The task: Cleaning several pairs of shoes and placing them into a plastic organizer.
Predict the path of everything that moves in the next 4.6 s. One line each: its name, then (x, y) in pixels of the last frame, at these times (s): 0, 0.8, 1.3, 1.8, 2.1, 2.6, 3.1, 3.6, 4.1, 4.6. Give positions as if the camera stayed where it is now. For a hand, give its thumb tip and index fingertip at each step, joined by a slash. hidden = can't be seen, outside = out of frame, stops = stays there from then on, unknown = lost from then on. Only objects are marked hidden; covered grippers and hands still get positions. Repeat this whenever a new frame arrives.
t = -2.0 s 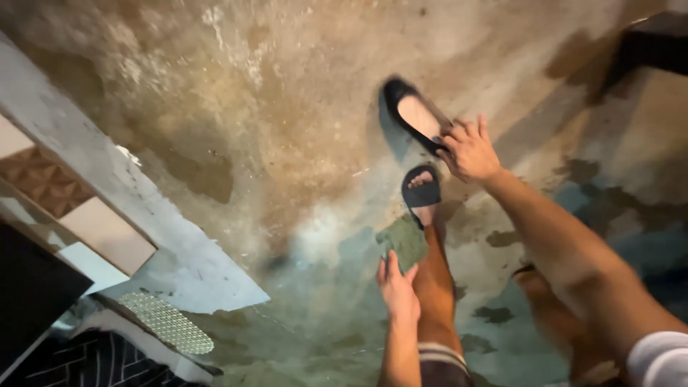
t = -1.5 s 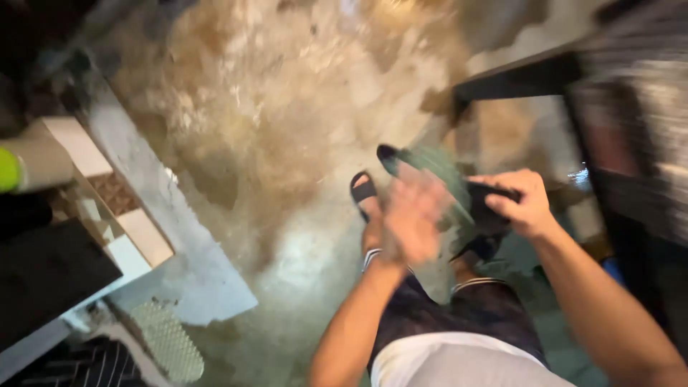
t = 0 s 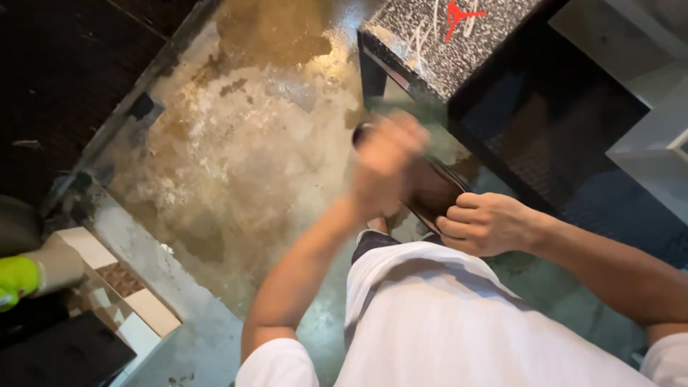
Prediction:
black leather shoe: (419, 183) (441, 131) (454, 127) (467, 130) (469, 149) (485, 182) (540, 175) outside outside outside
green scouring pad: (414, 120) (405, 90) (462, 132) (369, 89) (387, 80) (504, 144) (526, 118) (555, 108) (610, 126) (610, 126)
left hand: (390, 149)/(402, 129) (394, 141)/(408, 108) (436, 158)/(455, 141) (377, 129)/(371, 95) (389, 134)/(399, 94) (496, 194)/(523, 166) (461, 137)/(466, 131) (553, 119)/(540, 94) outside (686, 141)/outside
right hand: (452, 235)/(454, 231) (497, 122)/(460, 118) (536, 125)/(514, 115) (554, 138)/(533, 129) (546, 150)/(519, 143) (530, 156)/(507, 147) (682, 191)/(640, 178) outside outside outside

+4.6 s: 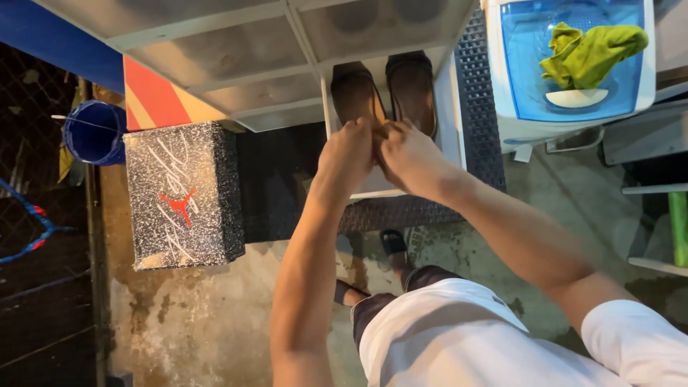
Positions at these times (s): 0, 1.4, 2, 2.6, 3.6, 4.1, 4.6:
green scouring pad: (322, 194) (322, 194) (325, 202) (302, 212) stops
translucent plastic drawer: (392, 127) (389, 77) stops
translucent plastic drawer: hidden (381, 103) (385, 104) (391, 115) (411, 196) (271, 276) (155, 370)
left hand: (374, 155)/(367, 130) (371, 122)/(344, 93) (348, 198)/(337, 178) (314, 204)/(301, 191) (361, 244)/(353, 211) (246, 346)/(243, 338) (213, 383)/(210, 373)
right hand: (388, 166)/(385, 152) (422, 84)/(426, 77) (387, 120)/(386, 112) (390, 121)/(388, 129) (439, 273)/(413, 277) (244, 251)/(238, 265) (107, 297)/(111, 305)

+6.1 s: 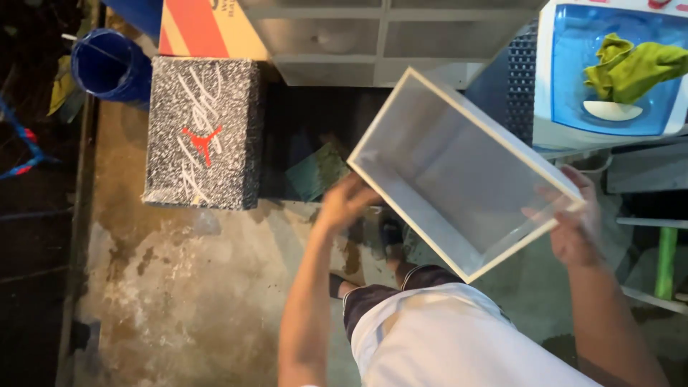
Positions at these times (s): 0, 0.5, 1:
green scouring pad: (317, 173) (341, 133) (369, 159)
translucent plastic drawer: (464, 174) (464, 158) (446, 159)
left hand: (374, 196)/(372, 185) (364, 148)/(357, 143) (397, 159)/(397, 164)
right hand: (561, 212)/(568, 171) (532, 198)/(554, 158) (505, 217)/(537, 161)

